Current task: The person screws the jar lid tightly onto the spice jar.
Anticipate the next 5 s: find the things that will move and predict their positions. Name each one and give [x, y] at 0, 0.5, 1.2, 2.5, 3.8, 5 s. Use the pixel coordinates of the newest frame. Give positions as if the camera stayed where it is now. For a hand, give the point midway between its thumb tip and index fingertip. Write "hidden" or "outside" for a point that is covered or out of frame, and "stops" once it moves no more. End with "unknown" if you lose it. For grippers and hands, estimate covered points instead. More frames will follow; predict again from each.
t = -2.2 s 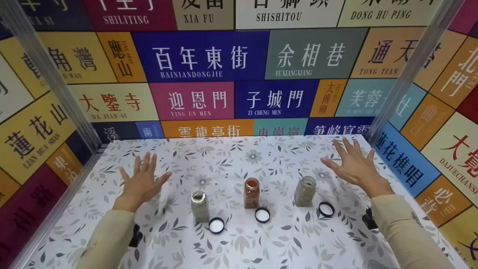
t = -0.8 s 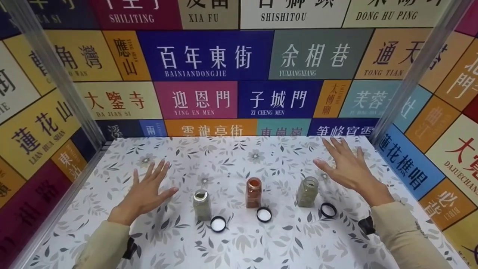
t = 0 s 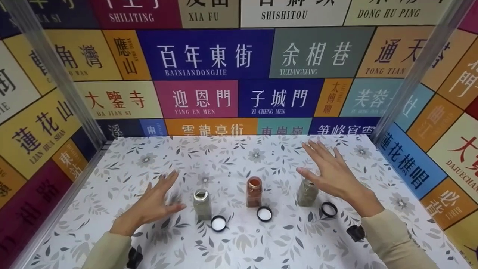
left hand: [187, 184] [191, 186] [201, 190] [211, 197] stops
right hand: [305, 153] [294, 160] [273, 172] [240, 192] [222, 213] [222, 222]

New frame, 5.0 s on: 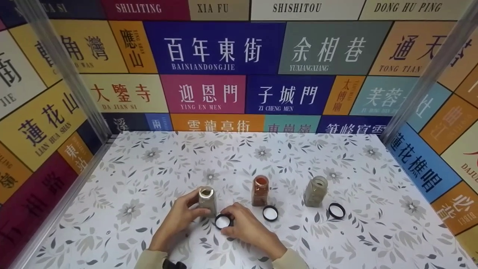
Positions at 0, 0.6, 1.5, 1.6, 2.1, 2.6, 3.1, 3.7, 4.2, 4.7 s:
black jar lid with white liner: [223, 221] [226, 218] [225, 212] [225, 209] [223, 200] [220, 197] [216, 193] [211, 190] [208, 190] [206, 192]
right hand: [227, 220] [228, 217] [228, 207] [228, 204] [225, 196] [221, 193] [219, 187] [212, 185] [208, 186] [207, 190]

